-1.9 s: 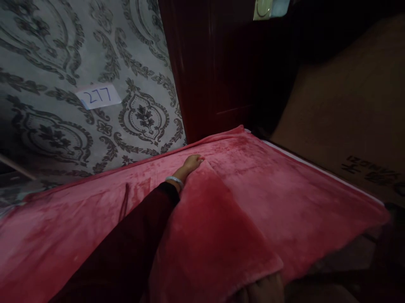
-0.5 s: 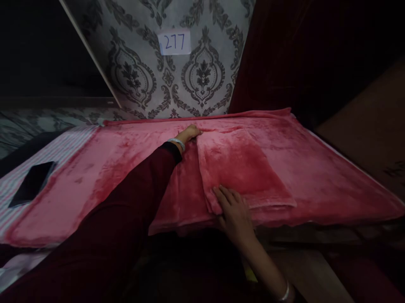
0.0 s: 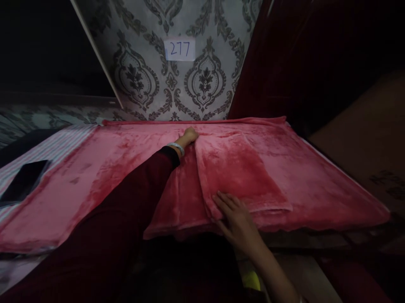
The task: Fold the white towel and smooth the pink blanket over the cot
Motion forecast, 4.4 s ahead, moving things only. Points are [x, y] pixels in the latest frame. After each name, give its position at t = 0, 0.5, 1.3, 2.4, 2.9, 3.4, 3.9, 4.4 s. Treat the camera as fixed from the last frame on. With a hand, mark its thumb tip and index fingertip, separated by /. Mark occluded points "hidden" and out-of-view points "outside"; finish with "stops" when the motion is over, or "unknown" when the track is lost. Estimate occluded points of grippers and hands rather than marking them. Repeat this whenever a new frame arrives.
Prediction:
left hand: [198, 136]/[197, 132] [227, 150]/[221, 138] [209, 142]/[203, 135] [204, 187]/[207, 164] [218, 214]/[229, 211] [205, 203]/[211, 208] [232, 177]/[226, 155] [224, 179]/[218, 159]
right hand: [220, 214]/[212, 196] [233, 141]/[236, 132] [229, 144]/[231, 138] [245, 174]/[246, 163] [243, 178]/[239, 169] [242, 180]/[239, 171] [234, 157]/[235, 146] [231, 162]/[232, 151]

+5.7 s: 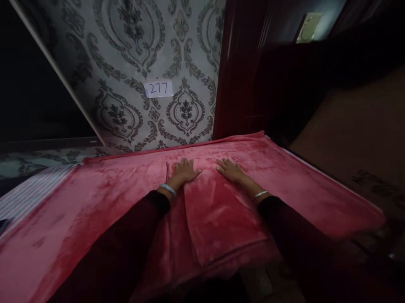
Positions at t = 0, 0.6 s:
left hand: [201, 170]/[192, 161] [211, 197]/[206, 177]
right hand: [217, 168]/[217, 160] [229, 194]/[228, 179]

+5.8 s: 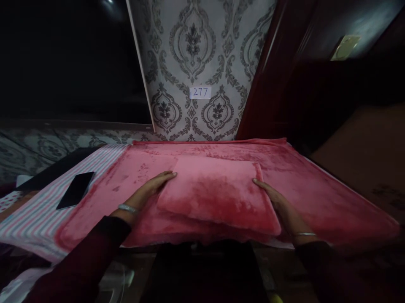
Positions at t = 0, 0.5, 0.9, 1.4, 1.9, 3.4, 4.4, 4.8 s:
folded pink fleece cloth: [216, 190] [207, 176] [202, 182] stops
left hand: [174, 174]/[175, 171] [171, 162]/[168, 153] [150, 186]/[146, 190] [163, 190]/[156, 179] [171, 163]/[163, 155] [163, 184]/[160, 170] [199, 164]/[197, 156] [200, 165]/[196, 157]
right hand: [250, 182]/[244, 184] [248, 163]/[246, 162] [249, 186]/[248, 183] [246, 186]/[246, 178] [239, 168]/[237, 161] [245, 192]/[246, 178] [208, 162]/[209, 156] [208, 164]/[210, 158]

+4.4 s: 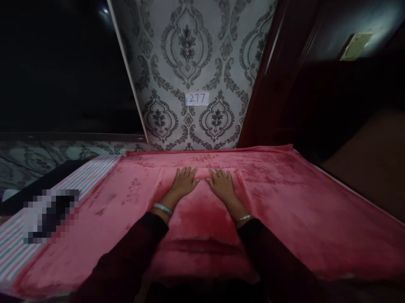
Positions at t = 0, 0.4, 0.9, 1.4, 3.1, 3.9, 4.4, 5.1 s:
left hand: [198, 177]/[196, 167] [199, 179]/[195, 169] [176, 180]/[173, 170] [201, 205]/[200, 189] [151, 209]/[151, 196] [193, 178]/[192, 170] [174, 173]/[168, 169] [207, 202]/[200, 184]
right hand: [209, 176]/[210, 168] [209, 177]/[210, 170] [227, 183]/[229, 174] [212, 202]/[211, 186] [255, 218]/[251, 198] [214, 177]/[214, 172] [215, 177]/[214, 171] [203, 183]/[200, 173]

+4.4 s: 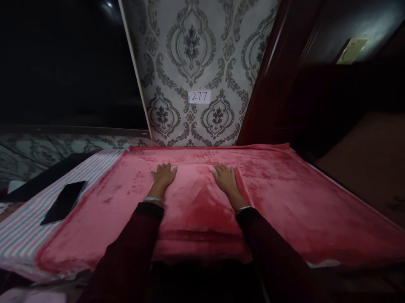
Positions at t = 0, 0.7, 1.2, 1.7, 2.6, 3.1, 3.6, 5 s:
left hand: [175, 167]/[170, 164] [206, 194]/[200, 178] [202, 195]/[197, 180] [176, 206]/[174, 190] [196, 237]/[198, 215] [164, 196]/[167, 185] [176, 168]/[174, 164] [215, 175]/[211, 166]
right hand: [213, 171]/[213, 167] [202, 177]/[199, 168] [203, 183]/[200, 174] [217, 216]/[213, 200] [213, 236]/[211, 215] [231, 197]/[228, 187] [222, 169]/[223, 167] [222, 170]/[223, 167]

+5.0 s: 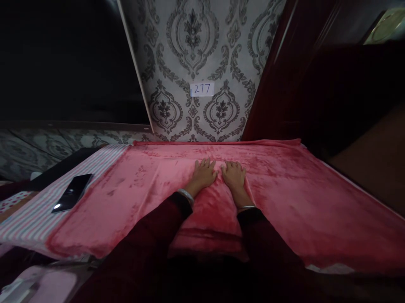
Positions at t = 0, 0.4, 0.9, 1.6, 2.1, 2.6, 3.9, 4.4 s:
left hand: [216, 171]/[213, 161] [176, 163]/[172, 159] [173, 163]/[169, 158] [177, 164]/[177, 159] [177, 164]/[177, 160] [202, 187]/[200, 171] [198, 227]/[200, 204] [205, 234]/[208, 213]
right hand: [223, 165]/[225, 162] [223, 165]/[225, 162] [206, 163]/[209, 155] [223, 166]/[225, 160] [223, 167]/[224, 161] [211, 186]/[212, 173] [218, 224]/[213, 204] [212, 229]/[208, 213]

